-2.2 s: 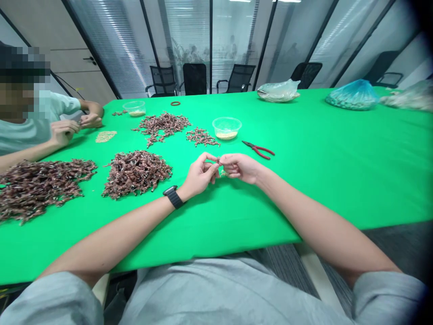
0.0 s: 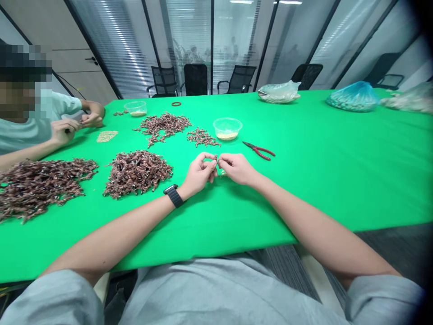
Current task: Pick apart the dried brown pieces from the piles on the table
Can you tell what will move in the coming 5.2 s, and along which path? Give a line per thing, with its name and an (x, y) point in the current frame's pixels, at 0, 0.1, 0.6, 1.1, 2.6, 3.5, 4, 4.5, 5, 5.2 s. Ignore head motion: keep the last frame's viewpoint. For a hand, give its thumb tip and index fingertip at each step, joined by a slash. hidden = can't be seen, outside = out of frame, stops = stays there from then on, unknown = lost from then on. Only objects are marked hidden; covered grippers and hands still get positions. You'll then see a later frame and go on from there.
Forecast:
left hand: (220, 161)/(216, 161) (220, 161)/(215, 161) (221, 162)/(217, 162) (222, 164)/(218, 164) (220, 161)/(217, 163) (220, 163)/(217, 166) (221, 163)/(217, 166) (220, 163)/(217, 167) stops

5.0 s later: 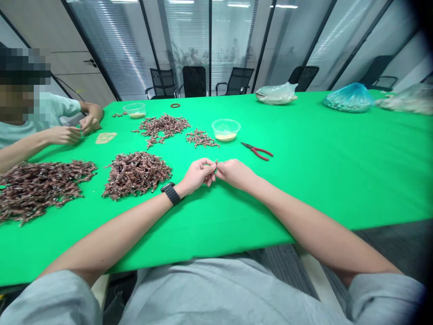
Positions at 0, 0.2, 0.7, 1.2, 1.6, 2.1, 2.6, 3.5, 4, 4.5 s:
right hand: (215, 170)/(218, 173) (215, 171)/(218, 173) (215, 169)/(217, 173) (216, 170)/(217, 173) (216, 167)/(214, 169) (216, 164)/(216, 166) (215, 163)/(218, 168) (216, 164)/(216, 166) (215, 161)/(218, 163) (216, 163)/(223, 165)

